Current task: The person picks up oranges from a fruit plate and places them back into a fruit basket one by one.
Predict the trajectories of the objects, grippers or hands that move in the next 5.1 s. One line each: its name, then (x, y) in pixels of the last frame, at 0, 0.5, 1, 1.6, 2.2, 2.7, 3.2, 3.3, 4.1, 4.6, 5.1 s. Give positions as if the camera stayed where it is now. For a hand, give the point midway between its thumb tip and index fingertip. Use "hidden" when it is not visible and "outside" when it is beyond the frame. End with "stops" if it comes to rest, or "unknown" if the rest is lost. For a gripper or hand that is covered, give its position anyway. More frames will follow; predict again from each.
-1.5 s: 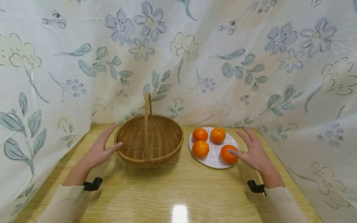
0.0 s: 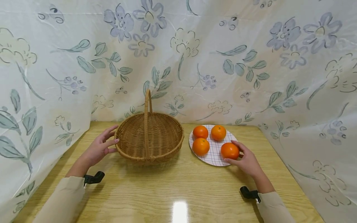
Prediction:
orange: (230, 151) (227, 149) (219, 142) (197, 129) (178, 121) (163, 119) (148, 119) (146, 119) (141, 130) (140, 135) (140, 138)
right hand: (229, 150) (228, 148) (218, 141) (198, 128) (178, 118) (163, 116) (148, 117) (145, 118) (141, 129) (140, 133) (140, 133)

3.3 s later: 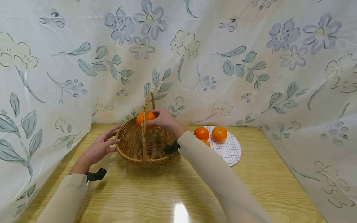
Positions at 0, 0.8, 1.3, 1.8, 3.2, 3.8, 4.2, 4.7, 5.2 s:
orange: (146, 120) (143, 131) (140, 134) (141, 137) (156, 144) stops
orange: (204, 147) (204, 147) (204, 147) (204, 147) (204, 147) (202, 148) (203, 148) (203, 144) (198, 137)
right hand: (146, 119) (141, 130) (141, 134) (140, 134) (205, 138) (202, 147) (203, 147) (204, 143) (198, 135)

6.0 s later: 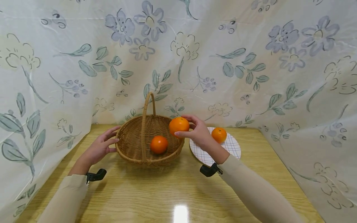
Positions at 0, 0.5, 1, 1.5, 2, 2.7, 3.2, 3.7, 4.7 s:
orange: (179, 127) (167, 123) (157, 120) (149, 121) (145, 124) (142, 134) (143, 151) stops
right hand: (179, 124) (167, 120) (156, 118) (148, 118) (144, 122) (142, 131) (144, 131) (162, 121) (217, 130)

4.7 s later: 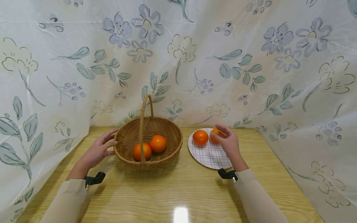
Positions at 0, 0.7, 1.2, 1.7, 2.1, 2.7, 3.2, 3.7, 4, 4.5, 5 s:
orange: (217, 136) (217, 136) (217, 137) (217, 136) (217, 136) (218, 135) (214, 134) (205, 132) (197, 130) (183, 127) (169, 124)
right hand: (215, 130) (221, 132) (219, 132) (218, 133) (219, 132) (218, 132) (214, 132) (205, 130) (197, 127) (182, 124) (167, 121)

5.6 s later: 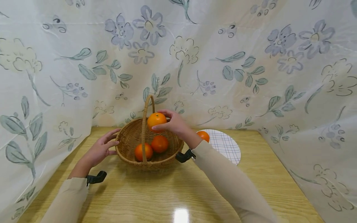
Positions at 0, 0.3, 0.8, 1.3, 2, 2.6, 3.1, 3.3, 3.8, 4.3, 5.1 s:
orange: (157, 122) (152, 122) (146, 127) (144, 134) (143, 141) stops
right hand: (155, 120) (149, 120) (145, 125) (142, 131) (144, 134) (161, 129) (182, 127) (190, 127) (202, 133) (201, 136) (202, 137)

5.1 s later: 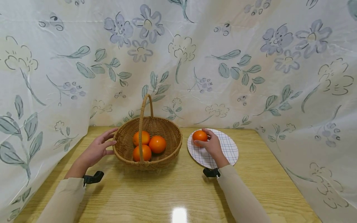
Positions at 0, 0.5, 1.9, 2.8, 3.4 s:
orange: (200, 139) (200, 139) (190, 129) (168, 123) (159, 122)
right hand: (200, 135) (201, 135) (191, 125) (168, 117) (157, 117)

